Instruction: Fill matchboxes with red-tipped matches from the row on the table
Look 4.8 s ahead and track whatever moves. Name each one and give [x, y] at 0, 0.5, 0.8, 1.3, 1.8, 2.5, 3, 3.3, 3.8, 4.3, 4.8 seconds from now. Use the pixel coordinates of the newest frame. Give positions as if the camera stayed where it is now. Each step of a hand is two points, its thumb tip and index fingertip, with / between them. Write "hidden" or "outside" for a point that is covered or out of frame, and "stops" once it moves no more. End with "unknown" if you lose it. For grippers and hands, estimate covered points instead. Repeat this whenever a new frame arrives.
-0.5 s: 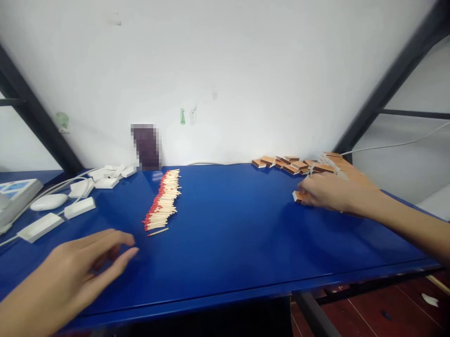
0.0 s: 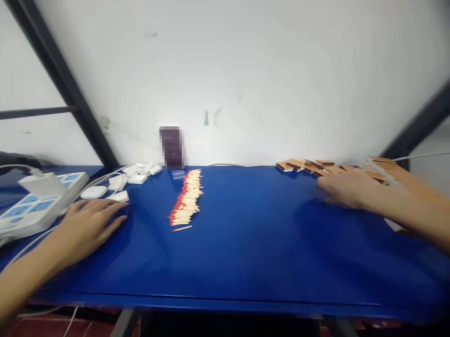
empty white matchbox tray: [118, 198] [125, 214] [171, 267] [192, 254] [195, 255] [195, 255] [197, 259] [196, 267] [207, 244] stops
orange matchbox sleeve: [284, 167] [283, 166] [282, 166] [247, 206] [240, 206] stops
bunch of red-tipped matches: [182, 215] [182, 215] [182, 215] [182, 215] [181, 215] [179, 220] [186, 221] [205, 226] [218, 212] stops
left hand: [122, 215]/[128, 204] [130, 221]/[139, 215] [164, 280]/[188, 278] [169, 251]/[188, 253] [164, 229]/[169, 223] [164, 242]/[167, 244] [184, 274]/[190, 268] [182, 283]/[187, 272] [189, 233]/[194, 219] [188, 214]/[189, 204] [199, 214]/[205, 216]

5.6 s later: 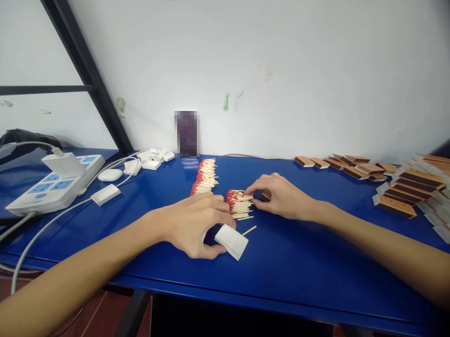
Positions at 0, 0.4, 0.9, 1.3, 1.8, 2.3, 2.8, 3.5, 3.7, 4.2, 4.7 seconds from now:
empty white matchbox tray: [231, 242] [238, 253] stops
bunch of red-tipped matches: [240, 203] [239, 203] [240, 206] [241, 208] [242, 213] [243, 210] [242, 211] [241, 211] [241, 210] [242, 215] [238, 208]
left hand: [221, 249]/[232, 235] [233, 275]/[234, 241] [229, 200]/[228, 200] [231, 207]/[234, 207] [239, 208]/[248, 202] [244, 209]/[248, 212] [243, 212]/[248, 210] [236, 214]/[231, 208] [252, 231]/[248, 202] [255, 244]/[253, 198] [244, 228]/[246, 195]
right hand: [253, 199]/[245, 198] [255, 194]/[248, 193] [258, 205]/[250, 204] [254, 222]/[248, 228] [265, 224]/[269, 231] [283, 219]/[282, 227] [266, 215]/[258, 219] [252, 195]/[244, 195] [256, 198]/[249, 193] [253, 196]/[252, 198] [252, 201]/[254, 204]

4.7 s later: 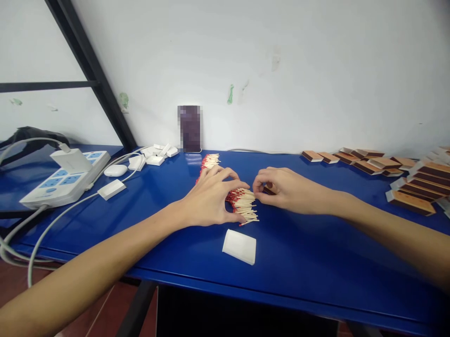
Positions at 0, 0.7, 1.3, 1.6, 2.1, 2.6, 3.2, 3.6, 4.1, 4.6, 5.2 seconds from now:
left hand: [248, 222]/[250, 190] [230, 214]/[232, 214] [235, 217]/[233, 215] [230, 215]/[231, 216] [231, 214]/[230, 215] [237, 215]/[240, 217] [233, 215]/[246, 215] [231, 216]/[244, 218] [231, 217]/[243, 218] [233, 212]/[239, 215] [233, 214]/[242, 218]
right hand: [257, 195]/[259, 198] [259, 232]/[260, 231] [257, 218]/[254, 219] [256, 217]/[255, 219] [257, 218]/[254, 217] [257, 219]/[255, 223] [255, 218]/[252, 216] [254, 217]/[255, 219] [254, 222]/[252, 227] [255, 216]/[255, 221] [255, 221]/[255, 227]

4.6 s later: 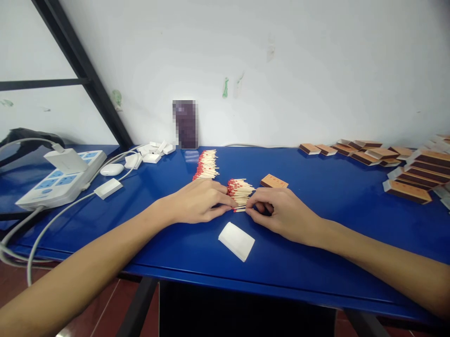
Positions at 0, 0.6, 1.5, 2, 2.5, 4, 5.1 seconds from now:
left hand: [229, 207]/[236, 210] [230, 209]/[239, 212] [226, 209]/[235, 210] [225, 211]/[233, 217] [224, 212]/[232, 220] [223, 205]/[234, 207] [222, 209]/[235, 210]
right hand: [251, 210]/[252, 215] [251, 215]/[252, 221] [250, 216]/[252, 222] [250, 207]/[249, 212] [249, 207]/[253, 214] [254, 204]/[244, 209] [253, 206]/[245, 211]

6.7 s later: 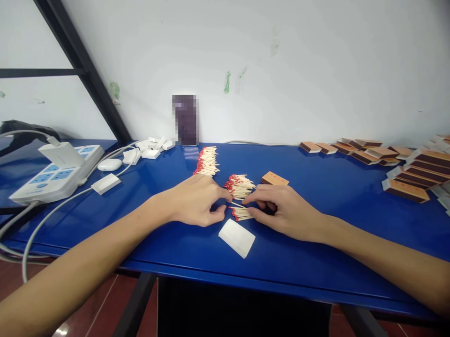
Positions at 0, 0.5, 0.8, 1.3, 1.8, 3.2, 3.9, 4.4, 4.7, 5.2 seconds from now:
left hand: [221, 208]/[231, 207] [223, 206]/[232, 207] [224, 204]/[228, 205] [227, 205]/[228, 208] [227, 201]/[231, 203] stops
right hand: [251, 209]/[246, 212] [251, 215]/[253, 215] [251, 214]/[255, 216] [250, 215]/[256, 218] [249, 217]/[252, 220] [251, 201]/[248, 204] [252, 202]/[252, 206] stops

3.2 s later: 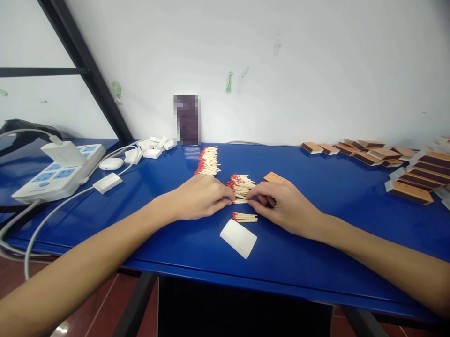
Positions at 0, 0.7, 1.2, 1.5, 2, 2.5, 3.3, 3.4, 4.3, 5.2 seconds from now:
right hand: [253, 201]/[250, 204] [254, 203]/[253, 206] [251, 203]/[252, 207] [252, 203]/[252, 208] [253, 202]/[254, 207] [252, 202]/[255, 208] [248, 206]/[254, 210] [249, 206]/[252, 207] [259, 211]/[252, 209] [249, 204]/[249, 208]

